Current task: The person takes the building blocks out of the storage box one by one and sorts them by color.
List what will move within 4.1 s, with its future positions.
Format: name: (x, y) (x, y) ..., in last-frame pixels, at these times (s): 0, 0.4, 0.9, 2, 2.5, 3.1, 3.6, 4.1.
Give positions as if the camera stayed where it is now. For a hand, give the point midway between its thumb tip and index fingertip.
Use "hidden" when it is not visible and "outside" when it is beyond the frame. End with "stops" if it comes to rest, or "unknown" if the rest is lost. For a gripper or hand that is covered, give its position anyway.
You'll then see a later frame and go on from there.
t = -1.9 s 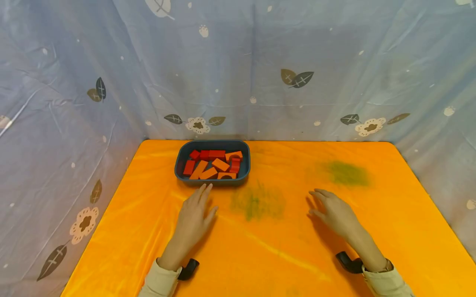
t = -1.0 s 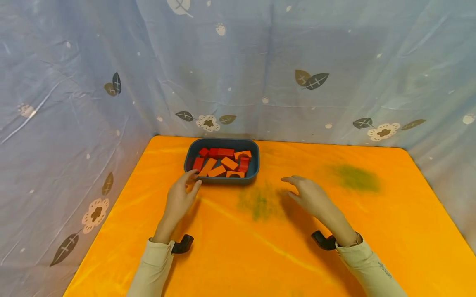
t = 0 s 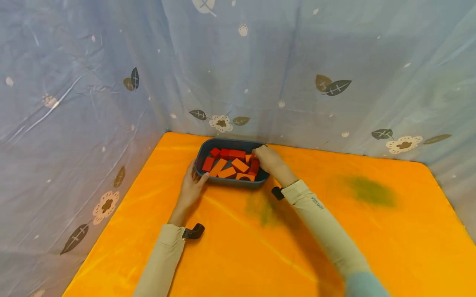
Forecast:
orange arch block: (249, 158) (251, 158) (276, 148) (290, 161) stops
orange arch block: (245, 177) (245, 177) (245, 177) (245, 177) (245, 177) (245, 177) (244, 173) (264, 165)
right hand: (255, 159) (256, 156) (282, 143) (297, 153) (257, 166) (250, 178) (248, 172) (270, 159)

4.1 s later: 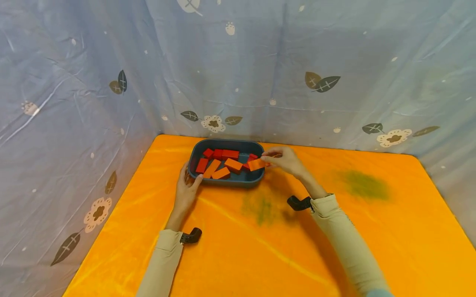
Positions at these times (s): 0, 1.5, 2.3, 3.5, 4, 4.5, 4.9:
orange arch block: (257, 164) (309, 161) stops
orange rectangular block: (234, 164) (234, 164) (234, 164) (237, 164) (256, 156) (294, 153) (334, 162)
right hand: (263, 158) (319, 156) (274, 152) (236, 162) (260, 151) (304, 148) (346, 156)

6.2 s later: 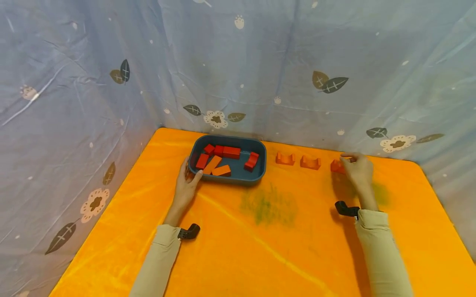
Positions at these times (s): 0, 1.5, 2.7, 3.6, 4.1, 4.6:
orange rectangular block: (221, 171) (245, 160) hidden (369, 173) stops
right hand: (343, 156) (249, 154) unknown

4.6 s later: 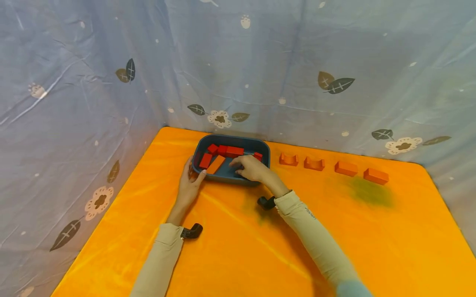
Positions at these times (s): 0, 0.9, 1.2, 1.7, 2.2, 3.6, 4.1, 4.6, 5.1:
long orange block: (216, 164) (218, 169) (223, 166) (232, 169) (267, 156) (399, 176) (407, 181) (415, 186) (413, 187)
right hand: (235, 168) (227, 166) (227, 165) (238, 162) (270, 146) (416, 171) unknown

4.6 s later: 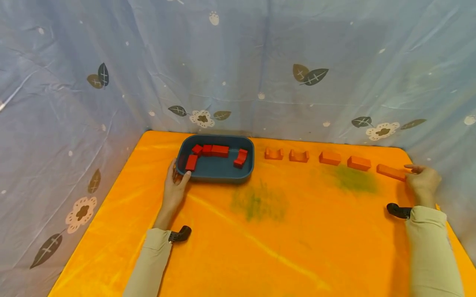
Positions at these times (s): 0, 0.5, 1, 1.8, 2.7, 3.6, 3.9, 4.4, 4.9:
red arch block: (241, 158) (241, 158) (241, 158) (235, 163) (266, 160) (272, 172) stops
right hand: (409, 172) (392, 159) (278, 146) (239, 161) (274, 157) (279, 166) (260, 151) (220, 160) (226, 151)

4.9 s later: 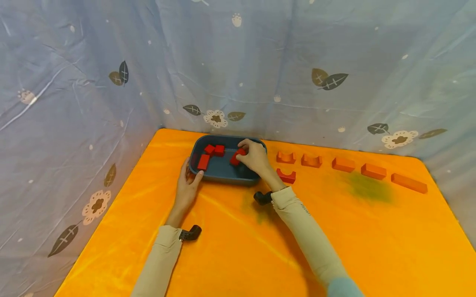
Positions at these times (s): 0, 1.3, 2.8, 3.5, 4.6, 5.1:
red rectangular block: (238, 157) (316, 181) stops
red cube block: (219, 150) (219, 150) (219, 150) (219, 151) (291, 154) (334, 173)
right hand: (240, 152) (327, 179) (230, 152) (220, 149) (294, 149) (339, 168)

